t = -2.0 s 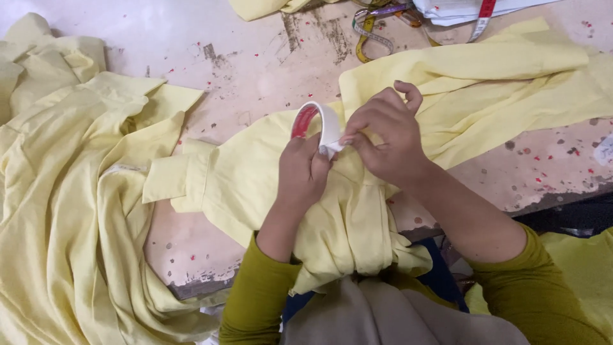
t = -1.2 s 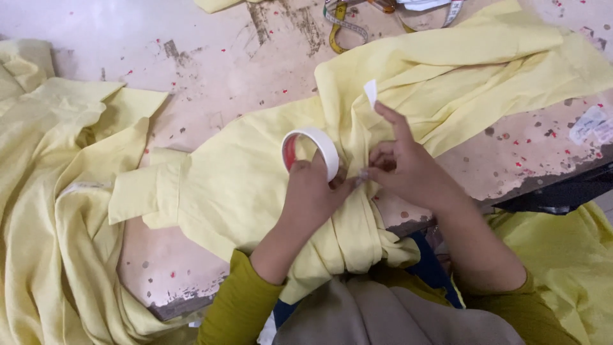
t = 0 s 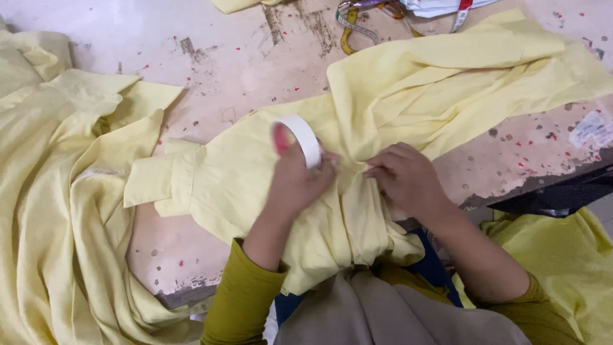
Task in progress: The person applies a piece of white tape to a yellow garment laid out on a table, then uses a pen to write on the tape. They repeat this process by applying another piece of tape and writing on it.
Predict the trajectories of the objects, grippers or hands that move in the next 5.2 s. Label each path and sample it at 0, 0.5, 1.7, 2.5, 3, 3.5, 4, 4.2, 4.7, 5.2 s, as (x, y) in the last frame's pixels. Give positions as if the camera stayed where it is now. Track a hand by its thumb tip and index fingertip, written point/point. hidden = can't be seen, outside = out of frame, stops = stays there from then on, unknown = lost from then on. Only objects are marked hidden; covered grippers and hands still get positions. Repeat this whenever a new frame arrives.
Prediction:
roll of white tape: (296, 141) (277, 130) (260, 131) (282, 134) (290, 147) (289, 155) (281, 151) (284, 151) outside outside
yellow long-sleeved shirt: (340, 187) (333, 182) (341, 174) (346, 180) (325, 186) (331, 189) (333, 170) (328, 185) (328, 185) (312, 175)
left hand: (334, 165)/(324, 154) (315, 149)/(309, 144) (303, 140)/(288, 133) (330, 161)/(312, 129) (329, 162)/(312, 149) (328, 177)/(322, 130) (304, 147)/(303, 157) (302, 153)/(298, 158) (261, 138)/(261, 134) (231, 159)/(226, 131)
right hand: (365, 170)/(369, 165) (365, 176)/(382, 182) (376, 114)/(370, 69) (389, 120)/(379, 123) (317, 123)/(332, 128) (318, 134)/(325, 136) (354, 106)/(363, 74) (285, 182)/(265, 126) outside (413, 133)/(408, 99)

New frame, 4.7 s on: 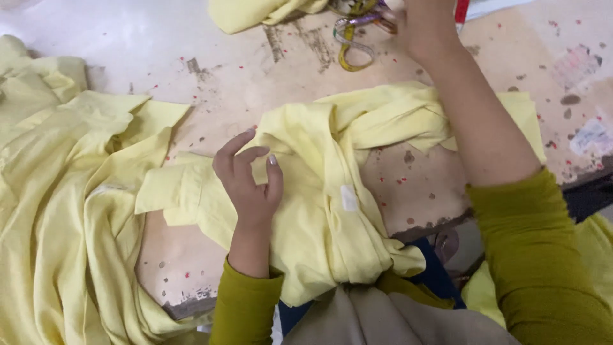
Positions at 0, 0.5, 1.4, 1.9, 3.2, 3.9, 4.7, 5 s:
roll of white tape: (395, 6) (408, 14) stops
yellow long-sleeved shirt: (311, 192) (314, 192) (340, 202) (335, 195) (364, 220) (296, 237) (285, 235) (293, 238)
left hand: (266, 155)/(266, 152) (239, 173)/(234, 147) (235, 155)/(232, 151) (233, 155)/(231, 153) (344, 201)/(329, 200) (341, 251)/(332, 268) (350, 251)/(352, 225) (344, 234)/(353, 229)
right hand: (402, 8)/(407, 4) (415, 146)/(409, 112) outside outside/(603, 93) (372, 156)/(388, 116) (383, 137)/(344, 137) (383, 218)/(373, 217) (356, 227)/(361, 215)

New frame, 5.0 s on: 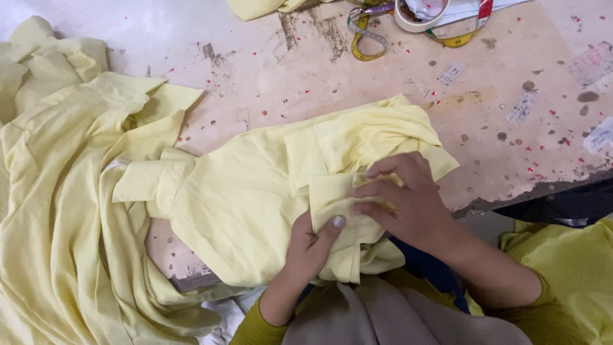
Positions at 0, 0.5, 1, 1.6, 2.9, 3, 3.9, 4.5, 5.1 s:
yellow long-sleeved shirt: (283, 196) (287, 177) (289, 180) (287, 178) (289, 168) (289, 168) (294, 172) (297, 175) (300, 174)
left hand: (340, 212)/(350, 209) (313, 206)/(324, 195) (287, 138)/(289, 121) (305, 135)/(318, 124) (283, 120)/(282, 116) (275, 121)/(271, 119) (299, 139)/(304, 120) (303, 132)/(264, 88) (295, 130)/(277, 113)
right hand: (351, 206)/(357, 194) (373, 182)/(369, 173) (321, 181)/(322, 176) (331, 131)/(323, 116) (372, 89)/(377, 78) (371, 99)/(379, 86) (337, 132)/(341, 88) (350, 100)/(350, 90) (361, 101)/(359, 86)

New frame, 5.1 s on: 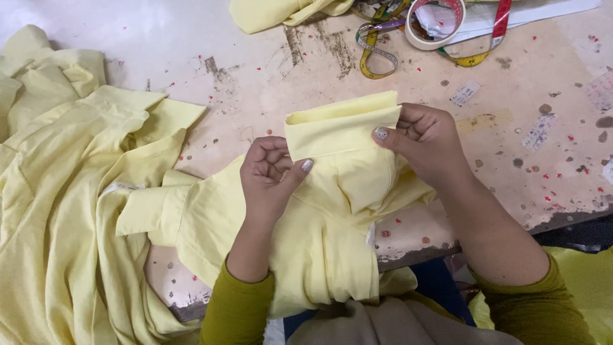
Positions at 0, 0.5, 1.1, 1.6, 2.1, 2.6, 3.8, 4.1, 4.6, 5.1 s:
yellow long-sleeved shirt: (311, 211) (309, 211) (308, 222) (309, 223) (306, 221) (305, 222) (305, 226) (301, 226) stops
left hand: (306, 163)/(286, 144) (293, 157)/(282, 145) (281, 172)/(293, 197) (279, 168)/(302, 194) (285, 170)/(285, 185) (288, 163)/(263, 157) (289, 187)/(275, 148) (270, 173)/(280, 167) (264, 164)/(273, 153) (262, 175)/(267, 163)
right hand: (378, 135)/(375, 118) (379, 147)/(369, 101) (391, 155)/(413, 101) (389, 163)/(389, 171) (389, 150)/(401, 170) (387, 133)/(420, 124) (382, 146)/(404, 137) (382, 149)/(395, 159) (380, 155)/(384, 174) (378, 154)/(383, 167)

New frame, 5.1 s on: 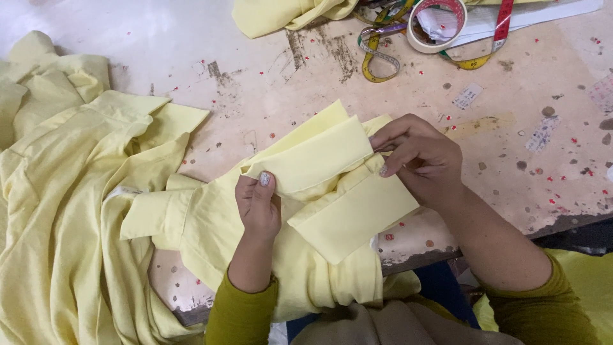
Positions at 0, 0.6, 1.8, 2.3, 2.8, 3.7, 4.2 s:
yellow long-sleeved shirt: (302, 230) (299, 231) (292, 217) (306, 209) (342, 204) (370, 177) (417, 168)
left hand: (263, 177)/(269, 166) (265, 173)/(273, 161) (315, 167)/(303, 133) (290, 166)/(301, 138) (301, 167)/(300, 148) (272, 129)/(262, 101) (373, 230)/(371, 181)
right hand: (379, 157)/(384, 170) (376, 157)/(397, 145) (347, 167)/(370, 137) (462, 88)/(458, 73) (394, 186)/(385, 146) (550, 90)/(540, 60) (407, 160)/(401, 126)

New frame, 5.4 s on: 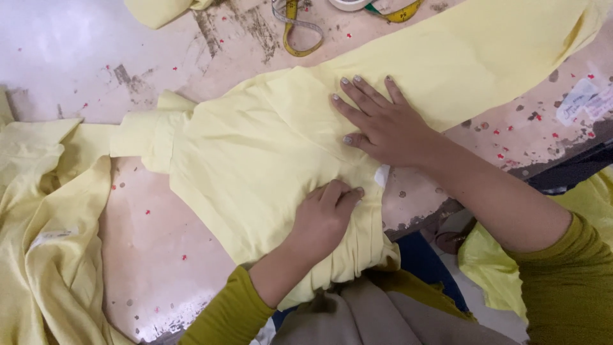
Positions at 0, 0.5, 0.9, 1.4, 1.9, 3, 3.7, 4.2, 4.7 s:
roll of white tape: (351, 3) (351, 3) outside (270, 190) (274, 210) (270, 201) (251, 177) (275, 201) (278, 202)
yellow long-sleeved shirt: (306, 153) (283, 189) (199, 198) stops
left hand: (356, 197)/(355, 193) (245, 224)/(229, 183) (257, 222)/(238, 179) (270, 203)/(262, 174) (266, 219)/(289, 217) (266, 203)/(284, 205) (220, 190)/(220, 150) (264, 232)/(294, 227) (265, 240)/(293, 240)
right hand: (343, 138)/(333, 101) (346, 142)/(334, 106) (363, 27)/outside (279, 159)/(295, 168) (274, 179)/(287, 191) (272, 174)/(268, 173) (275, 226)/(276, 198) (287, 157)/(289, 181) (301, 138)/(304, 175)

